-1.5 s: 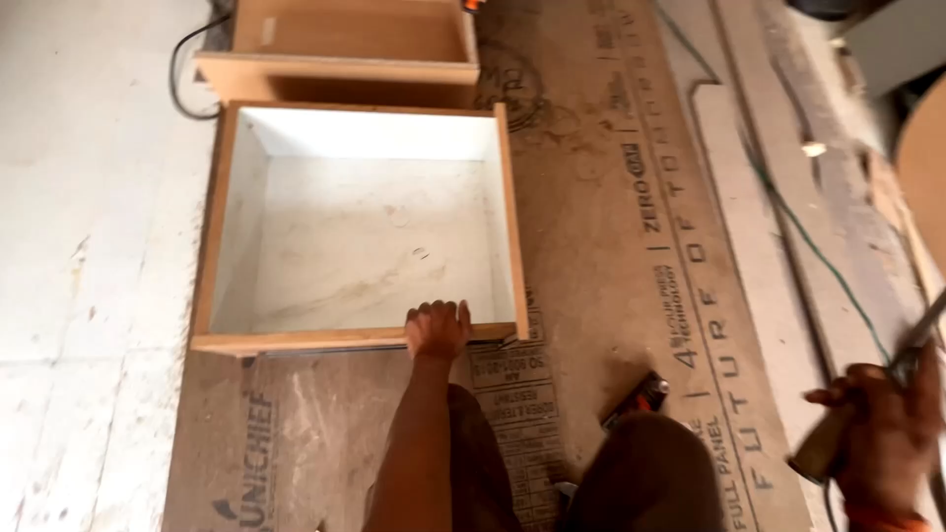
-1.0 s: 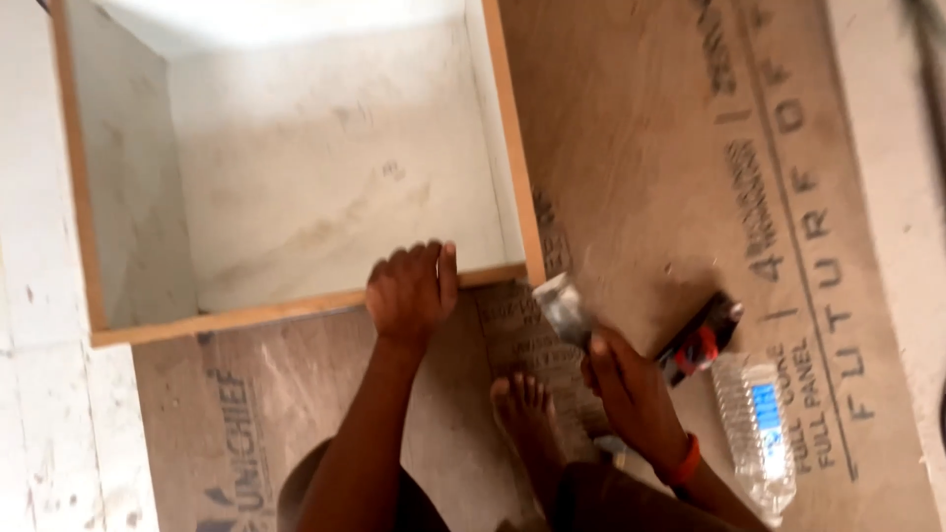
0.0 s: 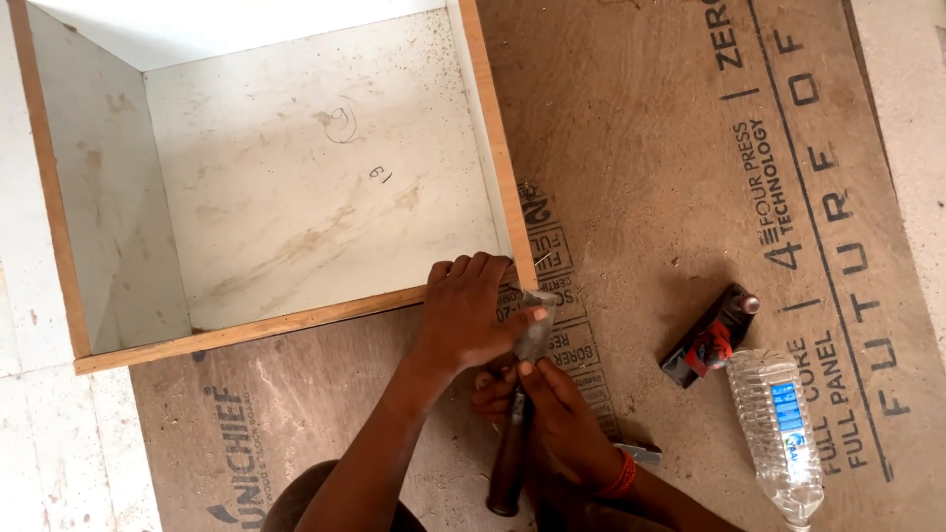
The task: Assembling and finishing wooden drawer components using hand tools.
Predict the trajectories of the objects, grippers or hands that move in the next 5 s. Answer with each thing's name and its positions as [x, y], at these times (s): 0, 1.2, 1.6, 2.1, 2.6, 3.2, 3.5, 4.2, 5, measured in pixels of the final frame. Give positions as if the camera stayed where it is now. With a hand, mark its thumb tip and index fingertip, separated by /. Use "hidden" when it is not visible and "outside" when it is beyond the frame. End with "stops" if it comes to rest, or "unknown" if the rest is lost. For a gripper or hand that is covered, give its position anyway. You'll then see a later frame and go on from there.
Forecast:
wide chisel with dark handle: [525, 375] [537, 367] [547, 367] [558, 364] [562, 360] [604, 360] [593, 360] [551, 371] [548, 373]
left hand: [542, 313]/[501, 264] [544, 302]/[501, 271] [547, 307]/[498, 268] [547, 307]/[497, 269] [546, 307]/[498, 271] [535, 288]/[494, 277] [532, 319]/[501, 273] [545, 328]/[492, 265] [541, 320]/[487, 263]
right hand: [529, 363]/[502, 378] [535, 353]/[524, 381] [543, 349]/[544, 384] [549, 348]/[554, 381] [553, 346]/[563, 380] [598, 340]/[594, 361] [594, 363]/[579, 389] [551, 382]/[541, 404] [548, 381]/[534, 403]

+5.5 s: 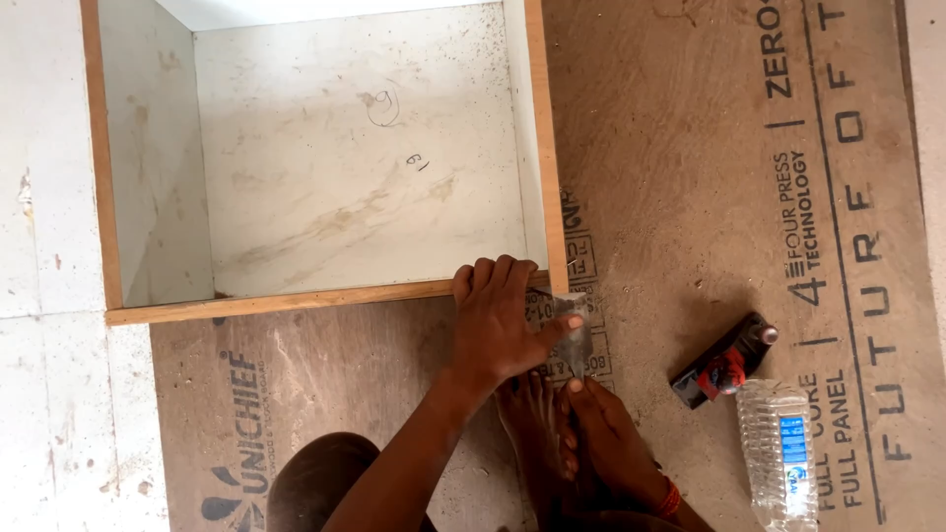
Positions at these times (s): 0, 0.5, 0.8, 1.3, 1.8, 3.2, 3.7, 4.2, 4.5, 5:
wooden drawer with white interior: [328, 136] [331, 137] [336, 136] [330, 134] [324, 133] [384, 118] [385, 125] [291, 148] [296, 140] [308, 145]
wide chisel with dark handle: [573, 378] [622, 352] [679, 357] [600, 366] [601, 365] hidden hidden [578, 384] [578, 389] [553, 396]
left hand: [583, 325]/[530, 271] [584, 331]/[530, 278] [588, 343]/[537, 276] [589, 341]/[531, 255] [589, 334]/[527, 252] [570, 285]/[553, 281] [572, 296]/[555, 277] [554, 366]/[513, 310] [572, 352]/[519, 280] [575, 359]/[525, 283]
right hand: [575, 381]/[563, 411] [621, 356]/[604, 378] [663, 370]/[652, 341] [605, 423]/[614, 356] [603, 422]/[607, 352] unknown

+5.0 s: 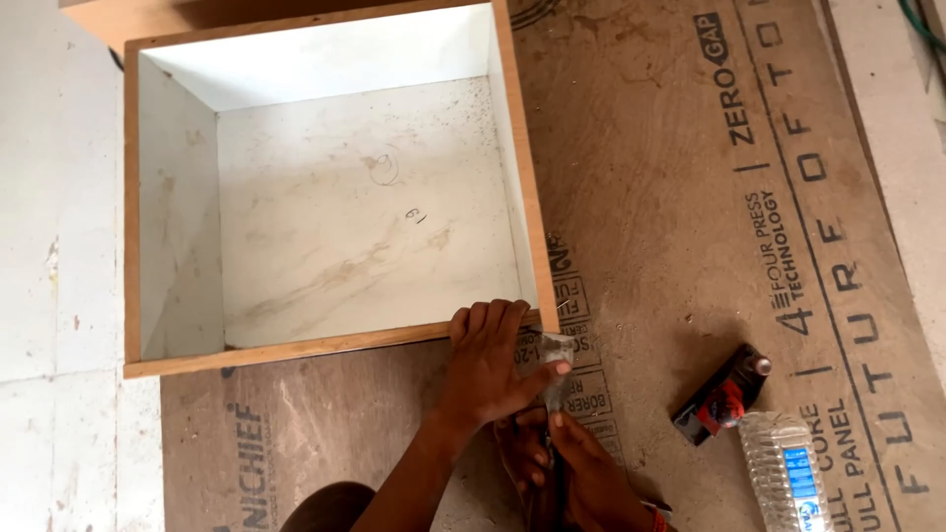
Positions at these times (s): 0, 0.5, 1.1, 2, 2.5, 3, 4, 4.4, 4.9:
wide chisel with dark handle: [553, 414] [542, 414] [537, 412] [562, 415] [621, 392] [604, 410] [546, 417] [545, 417] [561, 415]
left hand: [570, 371]/[523, 306] [561, 365]/[519, 307] [558, 359]/[522, 310] [563, 365]/[521, 315] [577, 369]/[534, 326] [562, 368]/[523, 320] [553, 357]/[522, 314] stops
right hand: [551, 415]/[525, 425] [545, 405]/[528, 432] [544, 404]/[530, 434] [564, 403]/[560, 436] [620, 386]/[607, 413] [605, 405]/[593, 434] [549, 406]/[533, 430] [547, 402]/[532, 427] [561, 403]/[555, 433]

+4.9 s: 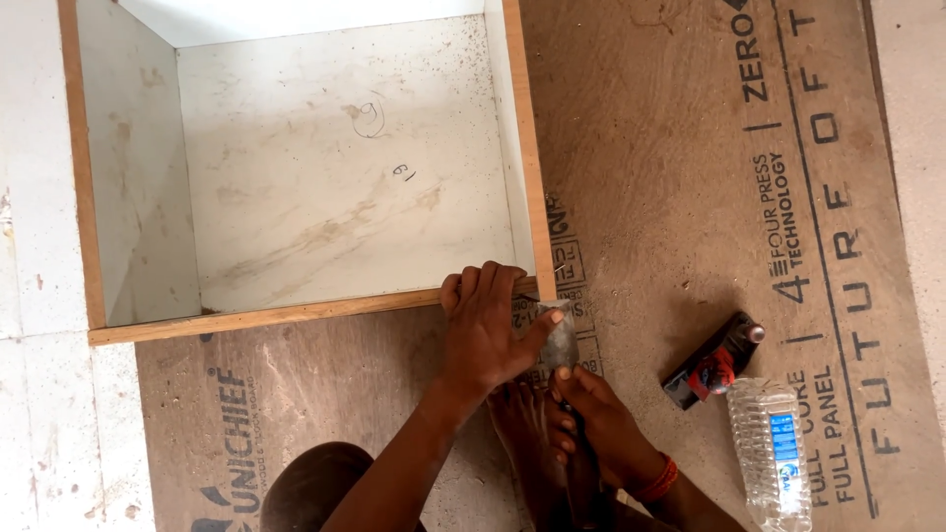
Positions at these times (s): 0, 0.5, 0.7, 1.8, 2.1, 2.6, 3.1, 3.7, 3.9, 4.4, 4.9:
wide chisel with dark handle: [565, 378] [577, 365] [654, 341] [632, 375] [609, 383] [605, 387] [606, 387] [603, 385] stops
left hand: [559, 316]/[520, 281] [563, 313]/[519, 284] [559, 310]/[525, 284] [538, 322]/[520, 267] [581, 352]/[519, 274] [581, 345]/[518, 280] [576, 340]/[518, 286] [577, 337]/[519, 291] [577, 338]/[517, 293] [578, 338]/[512, 288] [577, 348]/[519, 288]
right hand: [564, 367]/[558, 397] [569, 351]/[571, 379] [643, 337]/[639, 358] [639, 431]/[648, 388] [626, 448]/[631, 398] [621, 453]/[626, 399] [618, 450]/[625, 399] [616, 443]/[622, 392] [615, 439]/[620, 390] [608, 435]/[621, 392] [612, 443]/[623, 398]

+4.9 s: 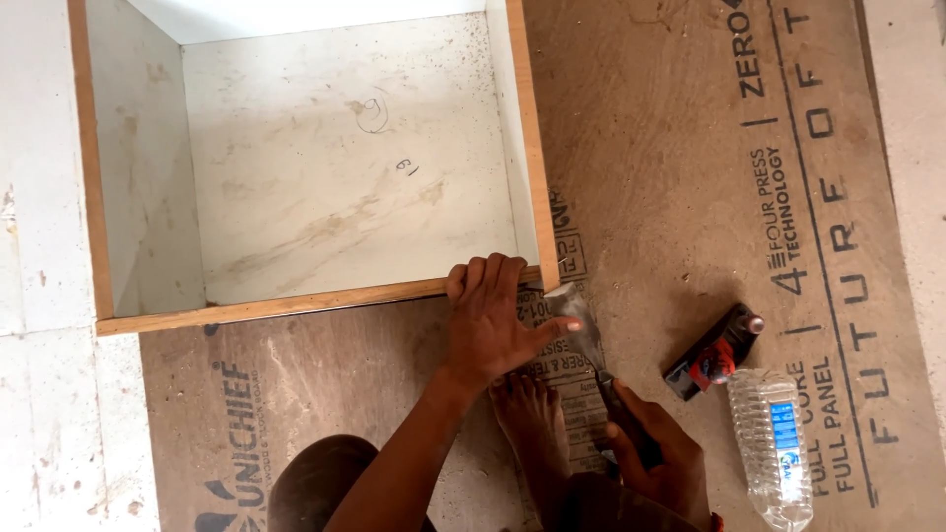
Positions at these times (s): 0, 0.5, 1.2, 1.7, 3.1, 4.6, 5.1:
wide chisel with dark handle: [600, 371] [596, 372] [647, 342] [609, 382] [605, 380] [602, 352] [589, 300]
left hand: [580, 334]/[521, 276] [578, 322]/[523, 274] [554, 305]/[525, 288] [560, 331]/[525, 276] [576, 328]/[523, 282] [554, 306]/[522, 287] [552, 306]/[523, 289]
right hand: [613, 429]/[624, 384] [604, 427]/[615, 383] [649, 400]/[668, 362] [622, 440]/[635, 391] [619, 438]/[628, 389] [612, 402]/[621, 356] [602, 365]/[613, 323]

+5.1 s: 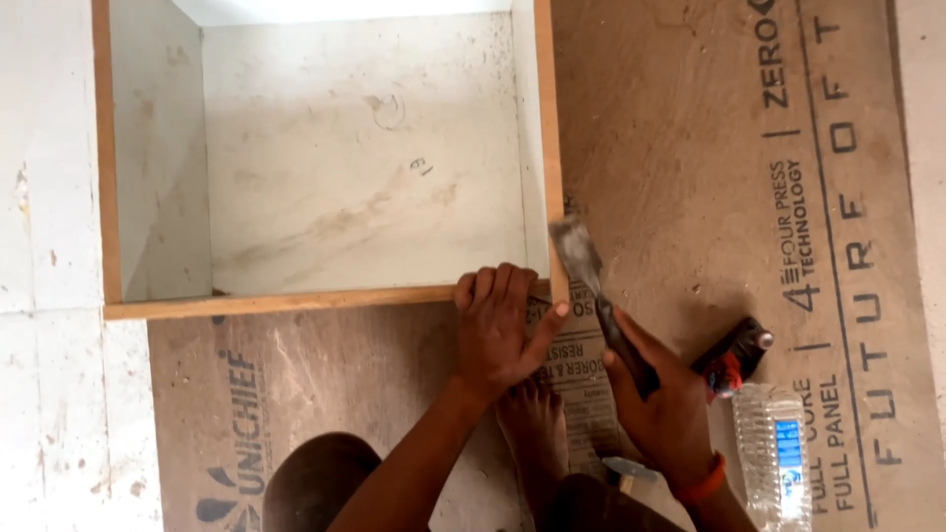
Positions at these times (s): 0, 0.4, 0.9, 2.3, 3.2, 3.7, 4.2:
wooden drawer with white interior: [334, 136] [323, 137] [317, 136] [324, 118] [346, 119] [312, 128] [326, 94]
wide chisel with dark handle: [600, 300] [628, 271] [667, 336] [830, 388] [676, 236] [642, 315] [615, 303]
left hand: [563, 306]/[534, 287] [551, 278]/[525, 293] [560, 332]/[517, 289] [559, 312]/[541, 290] [545, 296]/[528, 275] [541, 269]/[516, 269] [571, 352]/[604, 281]
right hand: [610, 367]/[623, 324] [626, 338]/[646, 290] [658, 396]/[670, 360] [809, 422]/[832, 408] [681, 263]/[690, 231] [635, 355]/[655, 301] [617, 345]/[619, 295]

